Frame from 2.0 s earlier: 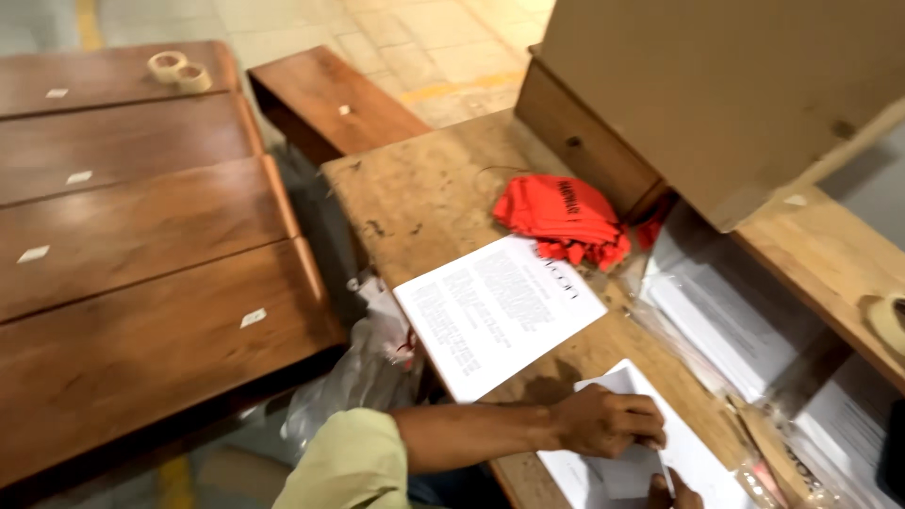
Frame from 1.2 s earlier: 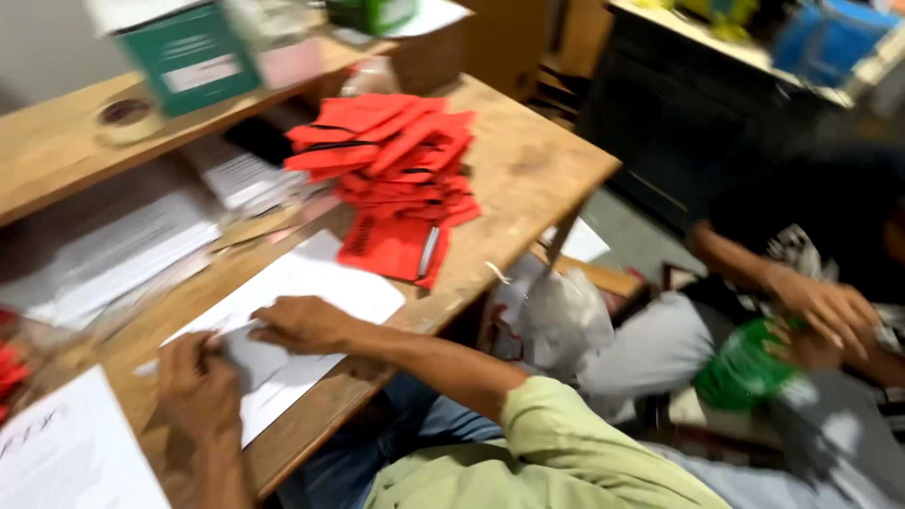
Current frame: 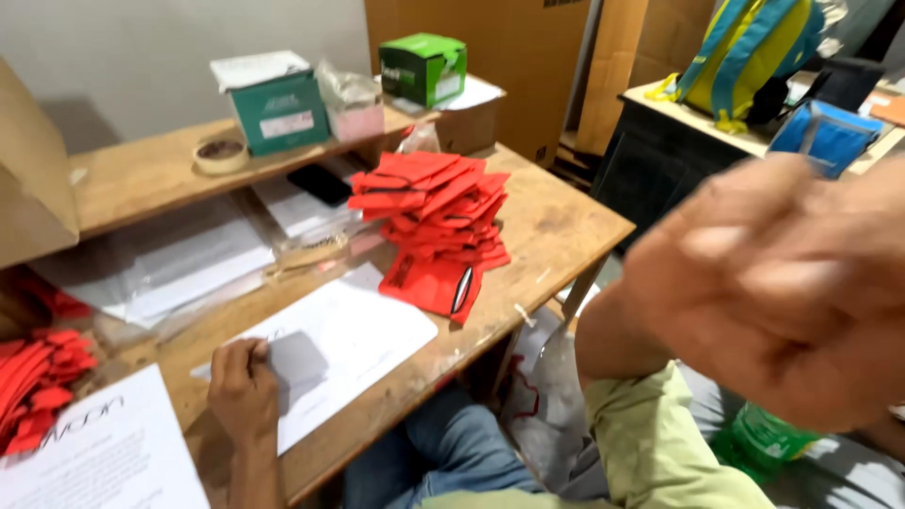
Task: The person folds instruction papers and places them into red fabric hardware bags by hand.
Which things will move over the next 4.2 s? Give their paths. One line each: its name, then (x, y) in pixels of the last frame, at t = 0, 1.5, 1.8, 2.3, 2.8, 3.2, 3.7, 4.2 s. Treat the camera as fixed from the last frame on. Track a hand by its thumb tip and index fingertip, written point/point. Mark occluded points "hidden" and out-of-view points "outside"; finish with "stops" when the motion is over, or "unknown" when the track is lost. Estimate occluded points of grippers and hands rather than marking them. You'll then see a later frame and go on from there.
folded white instruction papers: (290, 361) (273, 410) (306, 393) (284, 399) (287, 338) (288, 340) (291, 315) (344, 330)
red fabric hardware bag: (31, 370) (31, 370) (31, 370) (31, 370) (31, 370) outside outside (275, 315)
left hand: (259, 345)/(259, 343) (245, 429)/(247, 423) (254, 393)/(257, 375) (180, 404)/(180, 383) (180, 378)/(175, 366) (5, 343)/outside outside (252, 345)/(237, 314)
right hand: (660, 262)/(690, 213) (308, 416)/(279, 383) (337, 399)/(306, 387) (352, 392)/(335, 381) (318, 333)/(320, 326) (321, 342)/(312, 327) (326, 333)/(319, 304) (341, 319)/(330, 315)

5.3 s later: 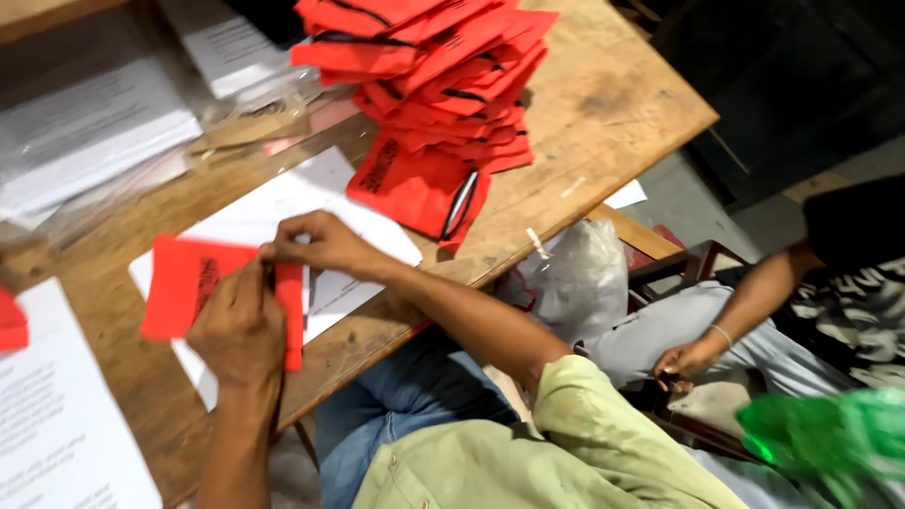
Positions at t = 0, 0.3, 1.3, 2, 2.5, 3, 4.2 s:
folded white instruction papers: (294, 254) (266, 177) (347, 269) (350, 293) (359, 298) hidden (369, 280)
red fabric hardware bag: (219, 294) (256, 238) (218, 295) (217, 307) (250, 271) (288, 238) (249, 255)
left hand: (257, 272)/(258, 266) (270, 330)/(278, 313) (279, 292)/(272, 282) (286, 293)/(281, 291) (328, 248)/(318, 242) (378, 236)/(377, 228) (336, 258)/(305, 236)
right hand: (264, 248)/(277, 264) (321, 200)/(313, 195) (380, 287)/(372, 263) (370, 302)/(364, 284) (364, 319)/(345, 294) unknown

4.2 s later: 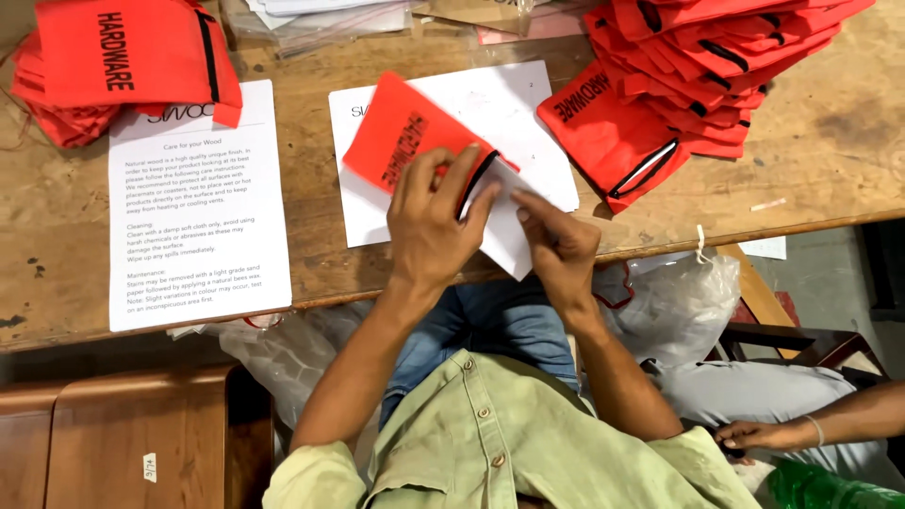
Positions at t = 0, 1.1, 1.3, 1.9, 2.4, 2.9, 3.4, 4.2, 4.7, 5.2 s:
folded white instruction papers: (502, 219) (472, 200) (471, 193) (470, 180) hidden hidden hidden hidden hidden hidden
red fabric hardware bag: (414, 144) (444, 130) (456, 136) (419, 136) (460, 127) (447, 123) (450, 120) (617, 69) (677, 5) hidden
Swoon assembly instruction sheet: (460, 148) (460, 148) (460, 148) (460, 148) (460, 148) (460, 148) (460, 148) (460, 148) (460, 148) (478, 171)
left hand: (491, 186)/(474, 149) (464, 191)/(466, 170) (457, 190)/(460, 171) (448, 187)/(452, 170) (479, 216)/(474, 161) (445, 206)/(427, 171) (435, 212)/(419, 164) (443, 213)/(426, 175) (438, 207)/(435, 187) (316, 239)/(301, 222)
right hand: (527, 218)/(521, 194) (487, 228)/(474, 207) (491, 205)/(474, 195) (473, 195)/(491, 189) (508, 208)/(514, 176) (483, 217)/(479, 201) (490, 215)/(489, 208) (627, 157)/(627, 133) (614, 190)/(613, 161) (435, 299)/(420, 210)

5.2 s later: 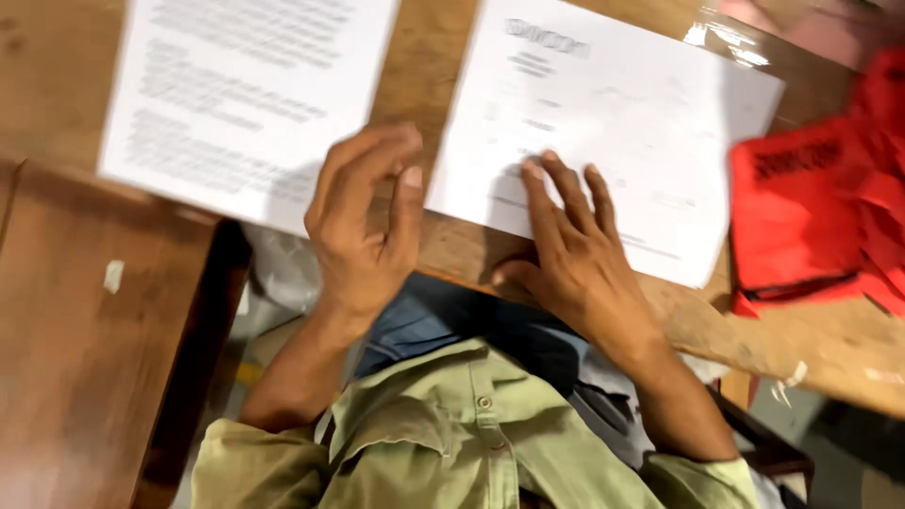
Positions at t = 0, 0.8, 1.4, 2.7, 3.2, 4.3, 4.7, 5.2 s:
Swoon assembly instruction sheet: (601, 139) (590, 178) (574, 167) (626, 130) (507, 52) (294, 43) (610, 43) (593, 89)
wood care instruction sheet: (247, 85) (247, 85) (247, 85) (208, 120) (189, 103) (282, 166) (619, 52) (618, 89)
left hand: (399, 168)/(391, 142) (331, 214)/(326, 178) (363, 270)/(391, 216) (243, 214)/(223, 207) (225, 225)/(240, 220) (206, 171)/(181, 158) (399, 79)/(369, 62) (429, 72)/(394, 51)
right hand: (499, 277)/(529, 173) (564, 216)/(595, 177) (556, 212)/(571, 183) (636, 185)/(646, 190) (400, 148)/(350, 107) (522, 13)/outside (800, 62)/outside (733, 90)/(756, 67)

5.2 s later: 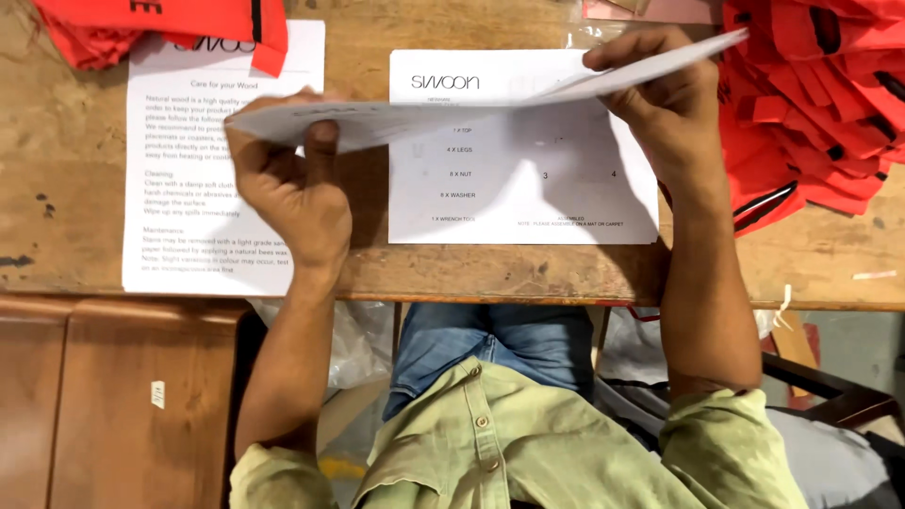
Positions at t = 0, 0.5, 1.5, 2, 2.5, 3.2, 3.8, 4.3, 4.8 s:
Swoon assembly instruction sheet: (495, 106) (468, 67) (427, 136) (417, 140) (432, 168) (424, 176) (426, 168) (477, 108) (464, 127)
wood care instruction sheet: (495, 102) (466, 115) (420, 137) (407, 142) (427, 169) (418, 172) (421, 167) (472, 109) (460, 125)
left hand: (338, 125)/(304, 116) (309, 121)/(285, 101) (356, 128)/(378, 105) (355, 127)/(382, 113) (368, 150)/(353, 99) (369, 159)/(381, 121) (365, 161)/(374, 117) (420, 146)/(432, 78) (492, 277)/(477, 221)
right hand: (606, 79)/(618, 56) (615, 73)/(619, 72) (443, 216)/(413, 188) (412, 241)/(386, 206) (418, 168)/(438, 91) (464, 279)/(479, 185) (460, 218)/(476, 120) (512, 153)/(501, 144) (536, 144)/(538, 131)

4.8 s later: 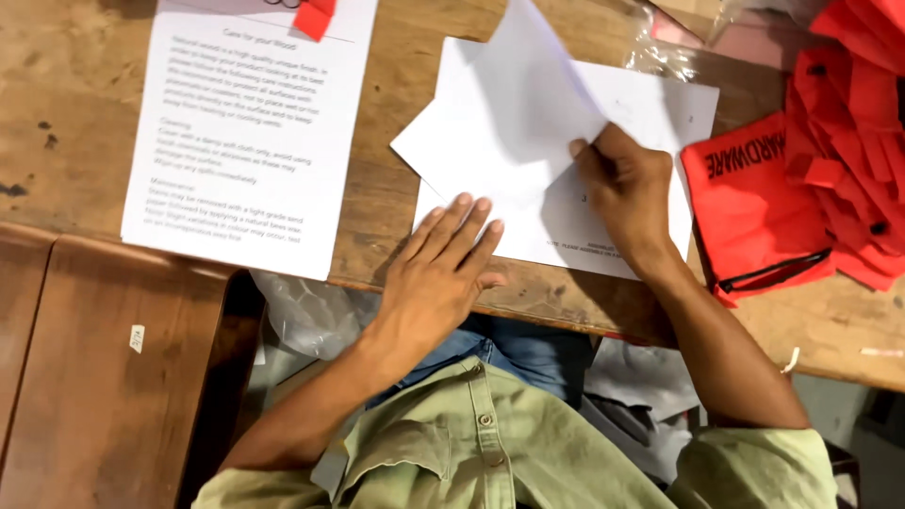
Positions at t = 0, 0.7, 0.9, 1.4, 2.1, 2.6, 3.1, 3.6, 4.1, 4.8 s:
Swoon assembly instruction sheet: (502, 120) (481, 151) (480, 147) (479, 149) (476, 153) (475, 149) (498, 155) (492, 152) stops
wood care instruction sheet: (502, 120) (481, 151) (480, 147) (479, 149) (476, 153) (475, 149) (498, 155) (492, 152) stops
left hand: (505, 283)/(500, 223) (508, 270)/(511, 224) (506, 264)/(506, 228) (506, 261)/(503, 228) (501, 254)/(497, 231) (495, 255)/(517, 224) (543, 245)/(513, 240) (545, 237)/(574, 186) (546, 239)/(579, 176) (549, 244)/(562, 194)
right hand: (574, 151)/(578, 138) (569, 181)/(546, 128) (554, 180)/(525, 141) (551, 187)/(507, 144) (542, 205)/(486, 162) (545, 205)/(484, 162) (586, 190)/(603, 126) (573, 247)/(590, 186) (572, 247)/(579, 183) (582, 224)/(580, 172)

